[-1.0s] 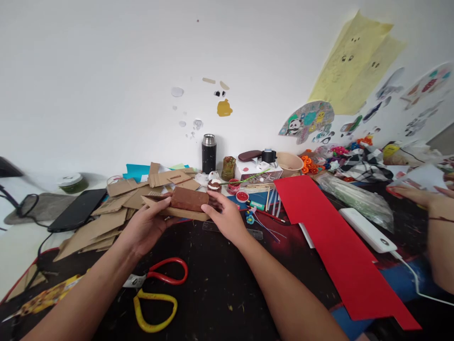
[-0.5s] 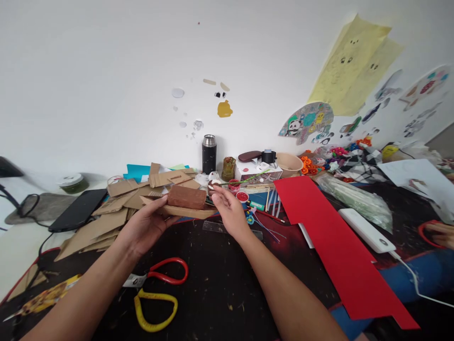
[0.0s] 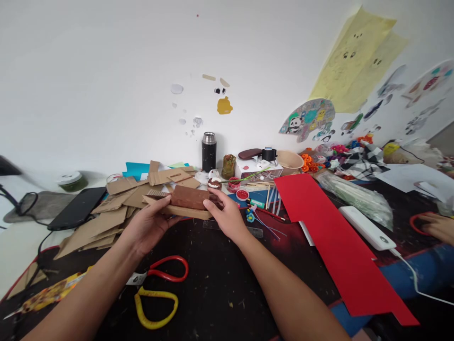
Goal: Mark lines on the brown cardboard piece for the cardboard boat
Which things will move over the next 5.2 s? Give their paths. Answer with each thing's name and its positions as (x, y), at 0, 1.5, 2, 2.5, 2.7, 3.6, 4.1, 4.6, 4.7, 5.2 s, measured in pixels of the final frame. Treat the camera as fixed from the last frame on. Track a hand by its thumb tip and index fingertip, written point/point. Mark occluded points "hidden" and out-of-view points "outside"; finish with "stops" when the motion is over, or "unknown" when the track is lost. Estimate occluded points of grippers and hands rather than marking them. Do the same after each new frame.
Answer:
cardboard boat with curved brown canopy: (187, 205) hidden hidden (152, 183) (153, 183) (171, 191) (169, 190) (172, 193) (174, 193) (179, 194)
red pencil: (273, 215) (273, 215) (273, 215) (264, 210) (265, 208) (199, 216) (203, 214) (227, 196) (230, 191) (220, 195)
right hand: (202, 201)/(204, 189) (225, 204)/(225, 208) (270, 216)/(271, 214) (272, 215)/(272, 216) (273, 213)/(273, 215) (209, 218)/(213, 220) (203, 206)/(208, 218) (211, 192)/(206, 200) (215, 183)/(210, 190) (205, 190)/(207, 188)

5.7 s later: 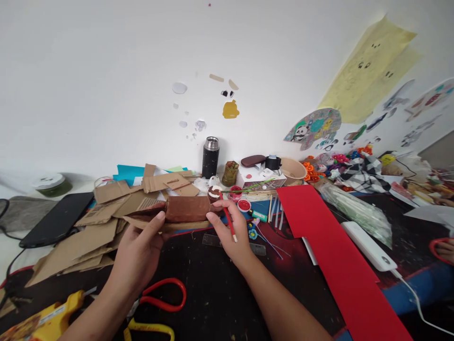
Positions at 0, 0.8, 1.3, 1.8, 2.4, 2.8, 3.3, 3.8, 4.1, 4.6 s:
cardboard boat with curved brown canopy: (186, 215) (189, 220) (189, 222) (192, 220) (194, 217) (189, 212) (198, 228) (192, 226) stops
red pencil: (231, 223) (229, 227) (226, 227) (229, 227) (231, 227) (238, 220) (232, 229) (228, 234) (226, 237) (224, 238)
left hand: (170, 209)/(163, 203) (179, 214)/(170, 209) (179, 215)/(167, 211) (189, 221)/(175, 201) (194, 225)/(181, 201) (186, 218)/(176, 200) (197, 231)/(188, 210) (191, 233)/(183, 211) stops
right hand: (209, 213)/(214, 207) (209, 217)/(214, 215) (206, 220)/(211, 217) (209, 217)/(215, 218) (212, 216)/(218, 219) (222, 207)/(223, 208) (211, 219)/(209, 210) (203, 229)/(203, 214) (198, 234)/(200, 214) (197, 235)/(200, 216)

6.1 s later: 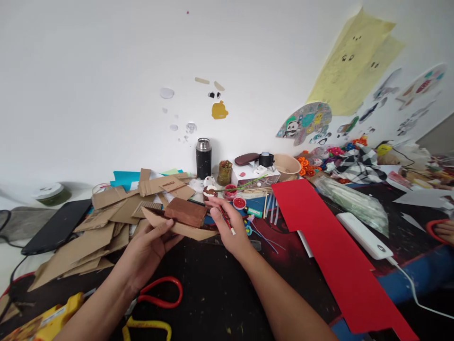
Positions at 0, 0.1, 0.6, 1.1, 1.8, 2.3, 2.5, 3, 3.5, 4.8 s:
cardboard boat with curved brown canopy: (184, 219) (185, 219) (188, 223) (188, 224) (187, 223) (180, 215) (173, 210) (181, 209) (179, 219) (173, 214)
red pencil: (226, 218) (226, 220) (218, 227) (219, 227) (217, 227) (229, 218) (227, 217) (230, 216) (230, 217) (231, 227)
left hand: (176, 219)/(172, 210) (178, 220)/(173, 210) (185, 224)/(176, 211) (186, 226)/(176, 212) (185, 224)/(175, 211) (175, 218)/(165, 211) (169, 214)/(160, 212) (160, 213)/(162, 210) (160, 235)/(158, 194) (167, 228)/(164, 197)
right hand: (210, 209)/(206, 200) (207, 211)/(204, 201) (198, 221)/(198, 209) (198, 221)/(198, 211) (198, 221)/(197, 211) (211, 207)/(208, 199) (209, 209)/(207, 201) (207, 212)/(206, 205) (206, 215)/(206, 206) (216, 209)/(201, 206)

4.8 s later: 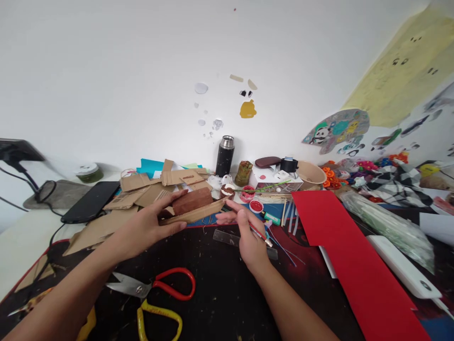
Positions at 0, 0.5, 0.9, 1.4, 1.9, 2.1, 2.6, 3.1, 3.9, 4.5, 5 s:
cardboard boat with curved brown canopy: (194, 207) (202, 214) (204, 215) stops
red pencil: (254, 229) (239, 240) (238, 239) (236, 241) (235, 241) (234, 240) (233, 241) (233, 241) (226, 249) (236, 240) (234, 241)
left hand: (188, 219)/(186, 189) (196, 228)/(195, 197) (198, 230)/(198, 199) (198, 232)/(198, 200) (198, 234)/(198, 200) (198, 234)/(198, 201) (199, 235)/(199, 203) (198, 235)/(199, 201) (203, 235)/(202, 205) stops
right hand: (241, 207)/(223, 203) (223, 227)/(205, 231) (220, 225)/(208, 225) (216, 226)/(205, 229) (215, 226)/(205, 228) (214, 227)/(205, 228) (214, 227)/(205, 227) (214, 227)/(205, 229) (205, 237)/(197, 238) (217, 226)/(207, 230) (216, 226)/(206, 229)

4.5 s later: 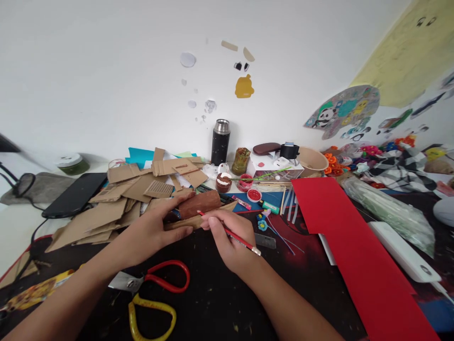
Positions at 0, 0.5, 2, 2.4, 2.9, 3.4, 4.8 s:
red pencil: (231, 233) (228, 234) (225, 236) (228, 233) (232, 229) (236, 226) (230, 232)
right hand: (209, 218)/(199, 223) (207, 219)/(198, 222) (205, 221)/(195, 226) (208, 217)/(199, 223) (214, 213)/(204, 219) (218, 209)/(208, 215) (211, 215)/(201, 220)

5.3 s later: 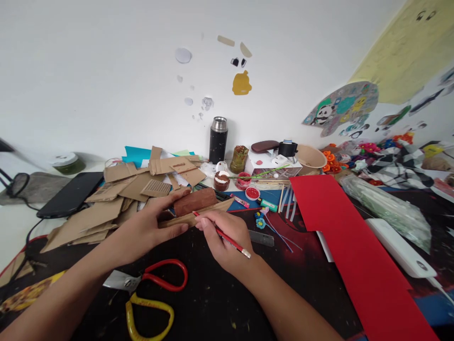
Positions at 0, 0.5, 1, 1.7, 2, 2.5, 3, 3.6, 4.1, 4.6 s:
red pencil: (223, 234) (224, 233) (231, 226) (231, 226) (233, 229) (226, 232) (225, 234) (225, 231) (231, 227) (234, 224)
right hand: (201, 219)/(192, 223) (203, 218)/(194, 223) (212, 210)/(202, 215) (213, 208)/(204, 214) (213, 211)/(203, 215) (206, 217)/(195, 220) (203, 218)/(194, 221) (205, 216)/(195, 220) (212, 210)/(201, 213) (215, 207)/(205, 209)

